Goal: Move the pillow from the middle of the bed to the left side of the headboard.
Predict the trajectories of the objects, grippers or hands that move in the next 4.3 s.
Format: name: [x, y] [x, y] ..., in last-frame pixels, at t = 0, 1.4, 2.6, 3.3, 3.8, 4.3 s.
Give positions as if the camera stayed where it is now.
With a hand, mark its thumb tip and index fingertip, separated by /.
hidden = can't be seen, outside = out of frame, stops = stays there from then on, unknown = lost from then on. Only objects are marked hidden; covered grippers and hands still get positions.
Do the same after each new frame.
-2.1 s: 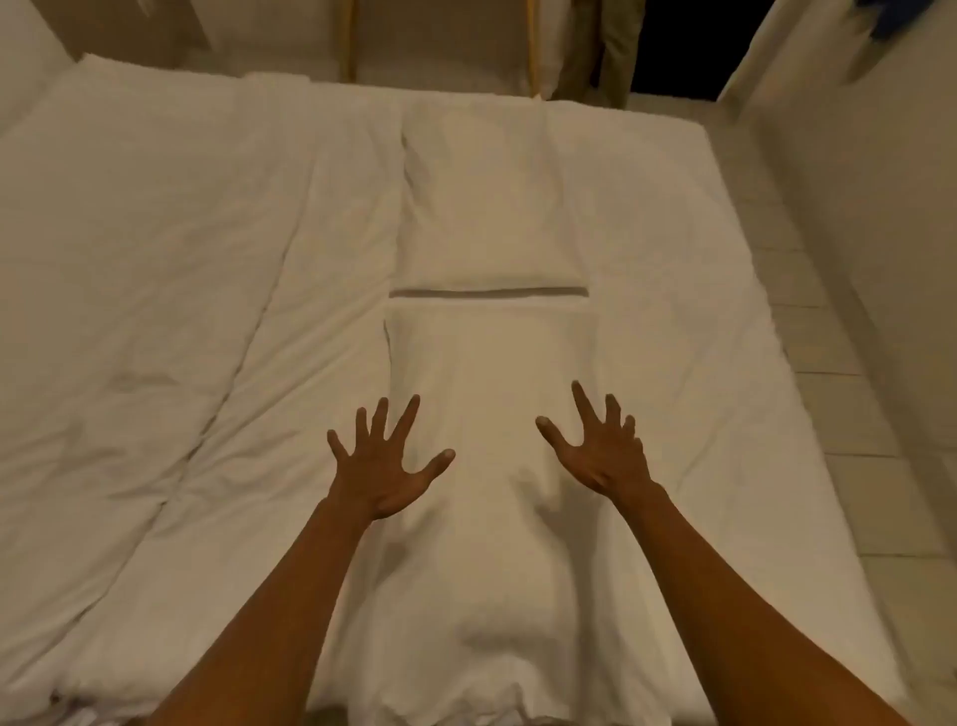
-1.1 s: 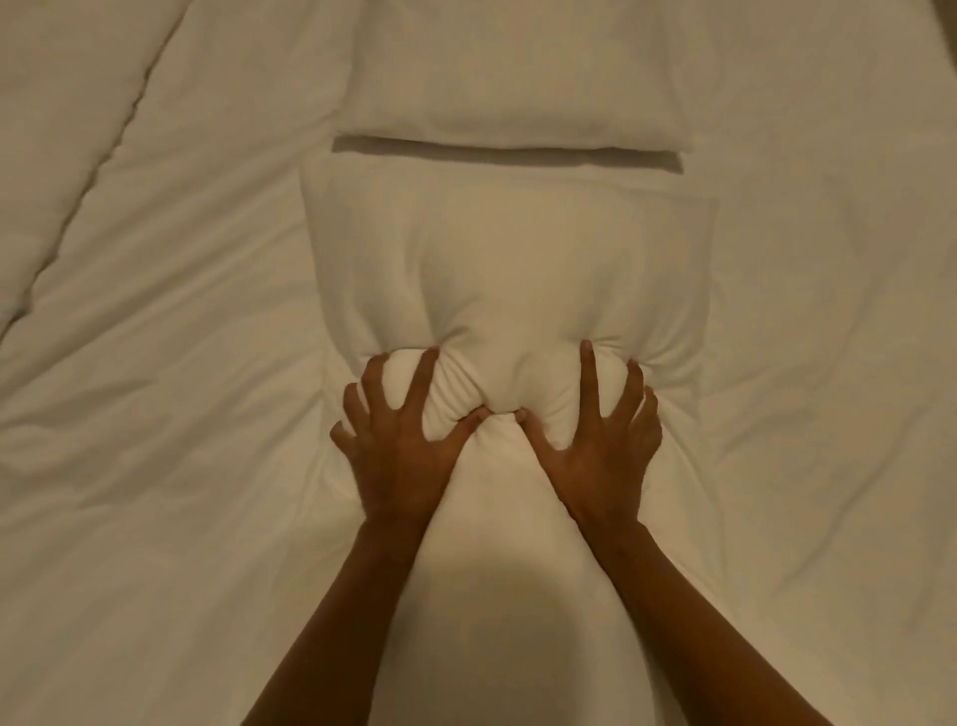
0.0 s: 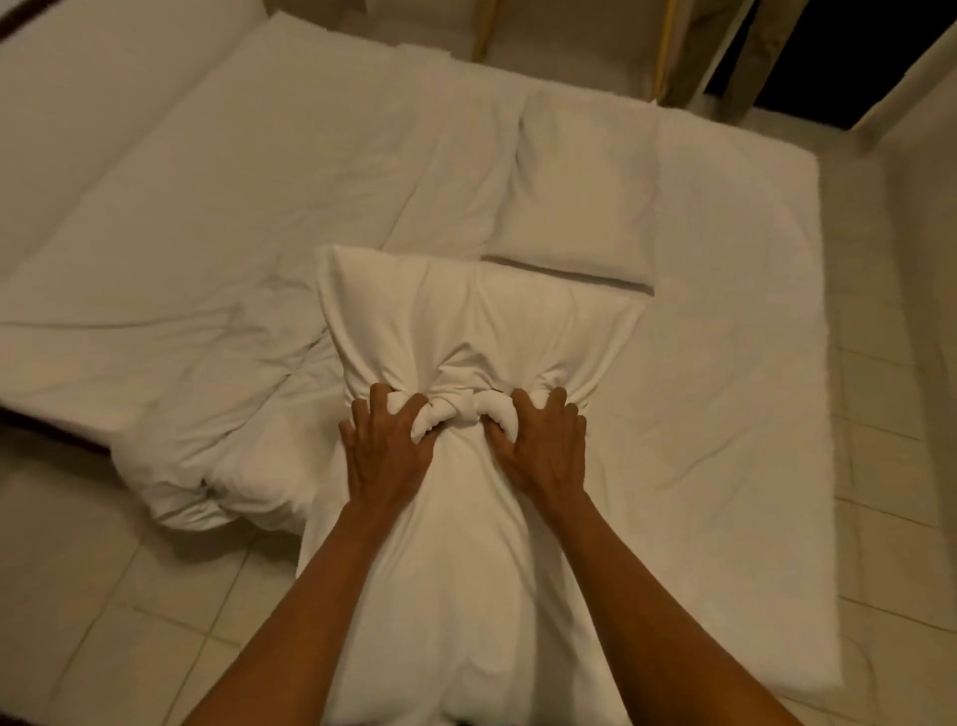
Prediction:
white pillow: [468, 486] outside outside [72, 185] [98, 213] [79, 206]
left hand: [435, 422]/[422, 415] outside outside [62, 141]/[66, 131] [85, 195]/[81, 173] [67, 202]/[77, 184]
right hand: [489, 421]/[514, 411] outside/[54, 377] outside/[8, 262] [95, 146]/[137, 147] [113, 201]/[150, 190] [91, 209]/[120, 194]

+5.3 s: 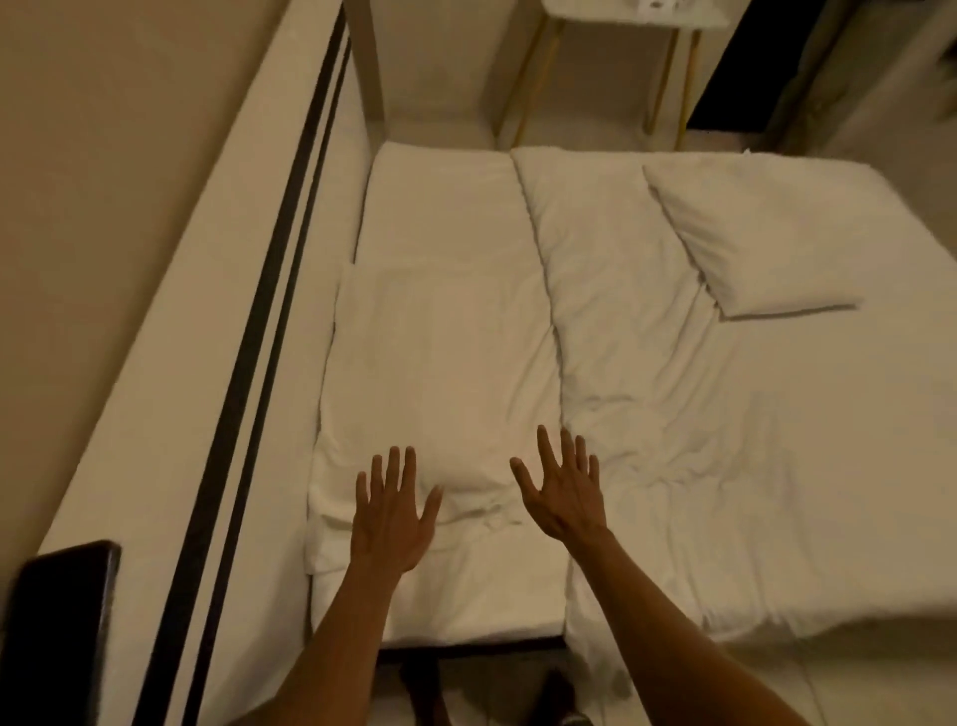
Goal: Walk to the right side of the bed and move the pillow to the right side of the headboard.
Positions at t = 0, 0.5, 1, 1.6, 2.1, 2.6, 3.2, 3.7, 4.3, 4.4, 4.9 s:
left hand: [438, 485]/[406, 446] [633, 480]/[590, 433] [923, 498]/[863, 443] outside outside outside outside outside outside outside outside
right hand: [518, 458]/[547, 425] [751, 501]/[767, 468] outside outside outside outside outside outside outside outside outside

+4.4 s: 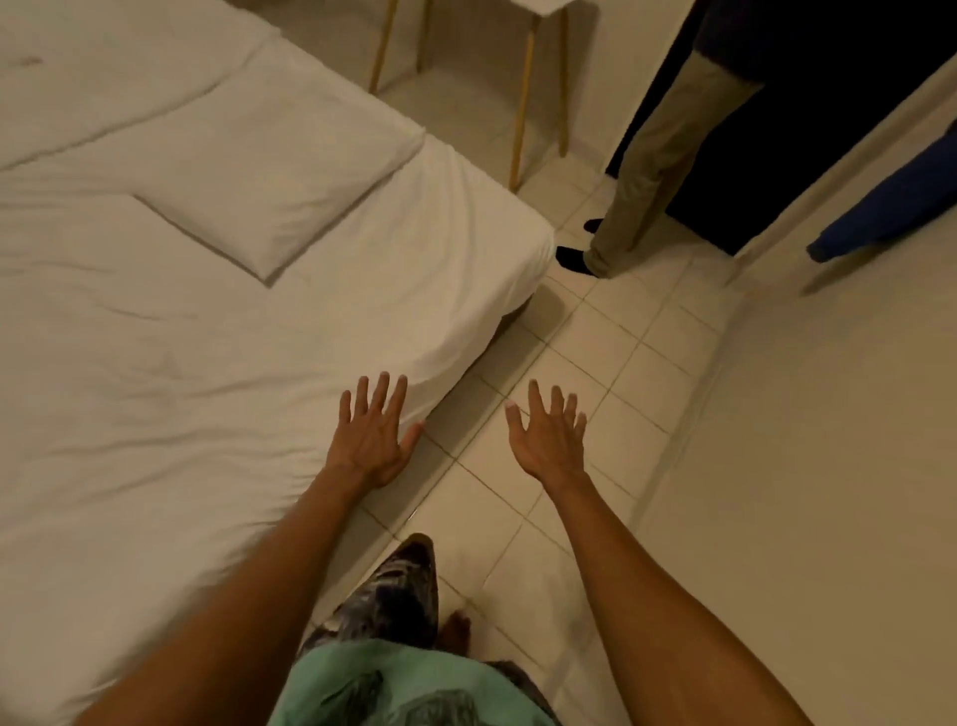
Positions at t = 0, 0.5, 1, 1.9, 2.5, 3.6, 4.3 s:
white pillow: [280, 162] [280, 162] [280, 162] [280, 162] [280, 162] [280, 162] [300, 173]
left hand: [419, 419]/[400, 375] [465, 300]/[435, 277] [532, 204]/[500, 193] [486, 110]/[456, 115] [450, 65]/[427, 80] [305, 94]/[302, 116] [295, 171]/[298, 191]
right hand: [513, 404]/[535, 382] [532, 278]/[542, 260] [568, 183]/[567, 170] [492, 77]/[475, 73] [431, 34]/[407, 33] [269, 76]/[243, 88] [273, 165]/[235, 158]

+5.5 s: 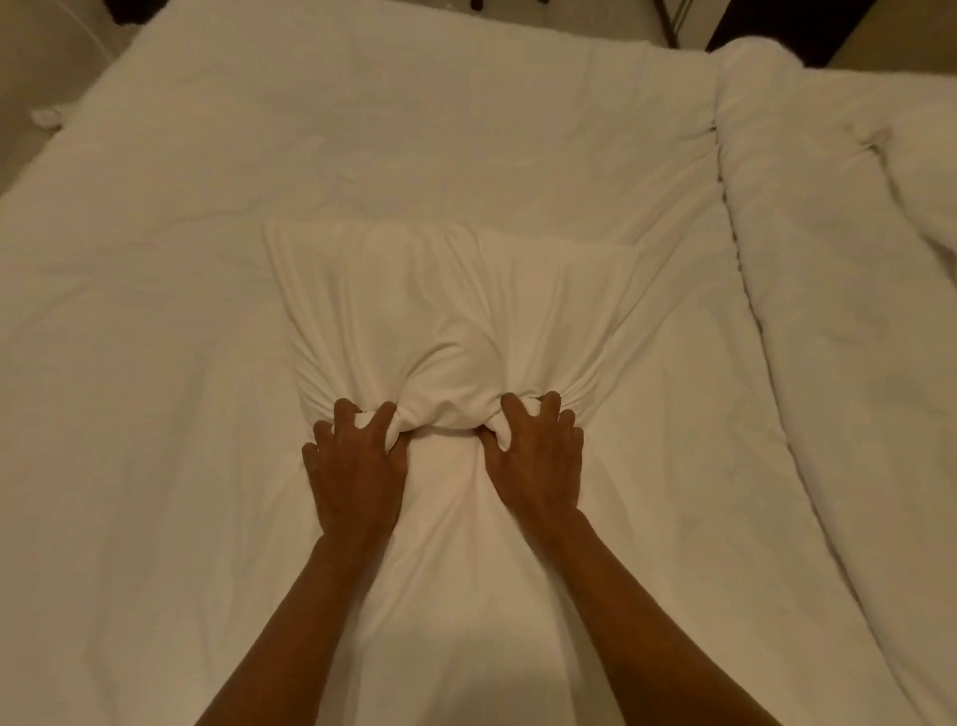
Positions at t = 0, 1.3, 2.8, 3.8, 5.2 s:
white pillow: [449, 479] hidden hidden outside outside

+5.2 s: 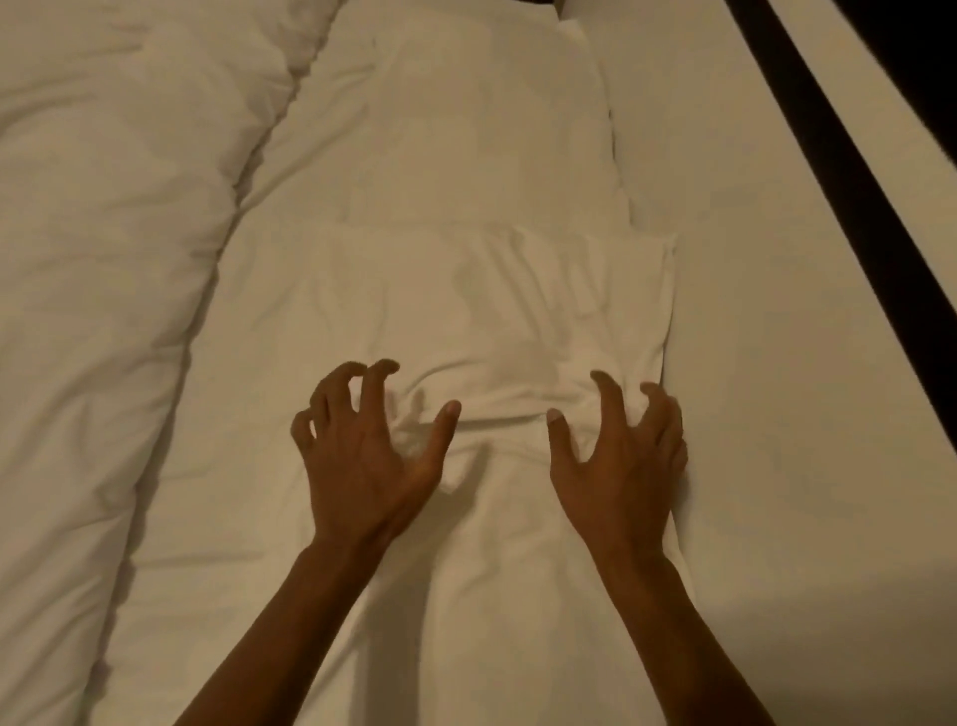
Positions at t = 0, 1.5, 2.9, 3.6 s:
white pillow: [493, 472] [472, 634] [462, 541] [465, 515]
left hand: [449, 404]/[396, 368] outside/[265, 659] [389, 512]/[373, 439] [446, 405]/[439, 353]
right hand: [559, 409]/[603, 375] outside/[679, 683] [557, 507]/[597, 451] [519, 394]/[546, 351]

